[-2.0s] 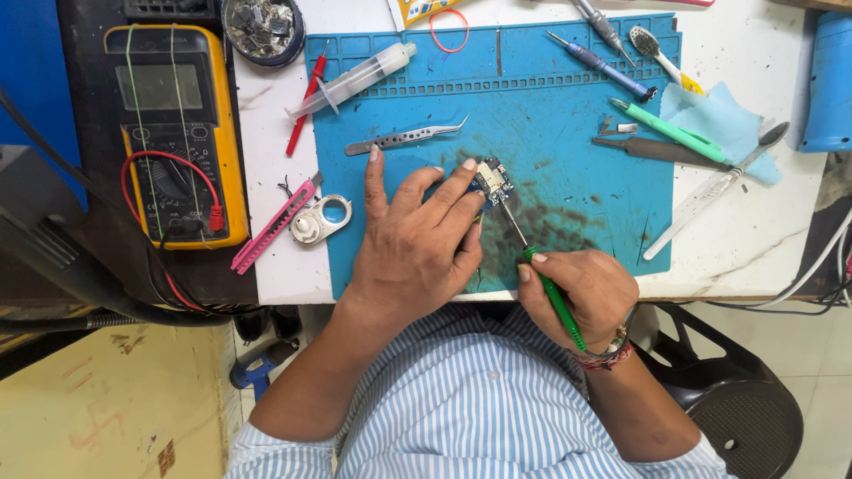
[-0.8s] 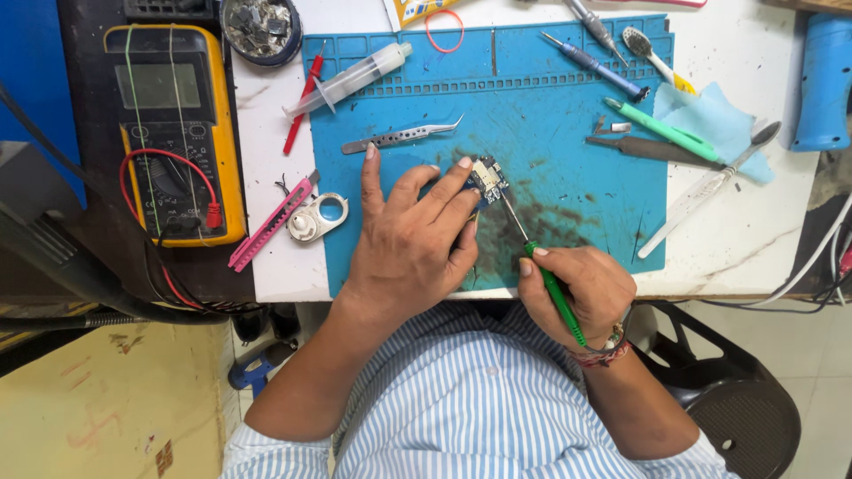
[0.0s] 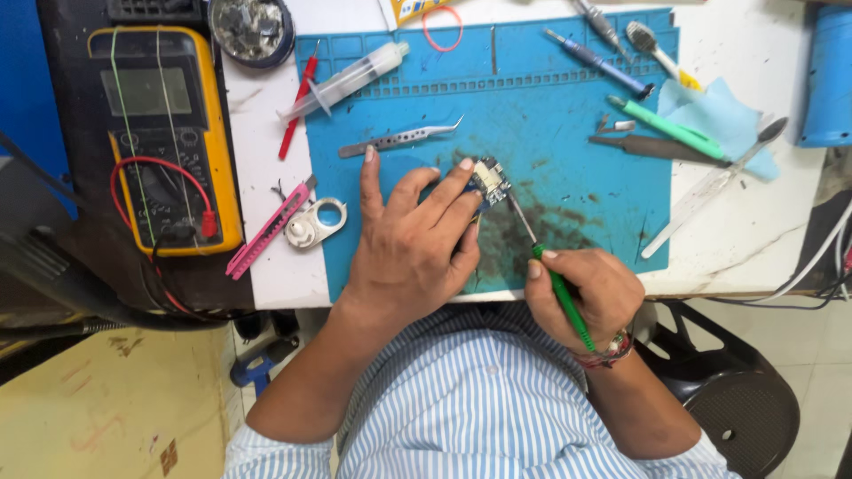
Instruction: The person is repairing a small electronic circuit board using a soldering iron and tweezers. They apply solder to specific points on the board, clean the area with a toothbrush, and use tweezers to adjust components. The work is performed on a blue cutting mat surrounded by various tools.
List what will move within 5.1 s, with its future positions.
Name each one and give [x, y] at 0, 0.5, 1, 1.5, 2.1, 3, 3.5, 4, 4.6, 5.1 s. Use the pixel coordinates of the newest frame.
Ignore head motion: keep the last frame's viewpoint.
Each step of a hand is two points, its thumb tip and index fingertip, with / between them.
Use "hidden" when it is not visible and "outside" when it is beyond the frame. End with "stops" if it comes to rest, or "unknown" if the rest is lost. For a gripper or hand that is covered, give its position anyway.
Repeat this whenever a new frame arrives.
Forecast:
right hand: [538, 259]/[549, 254] [535, 258]/[547, 252] [533, 253]/[544, 247] [534, 258]/[548, 253] [526, 269]/[538, 265] [525, 270]/[535, 267] [529, 265]/[541, 261] [524, 267]/[537, 264] stops

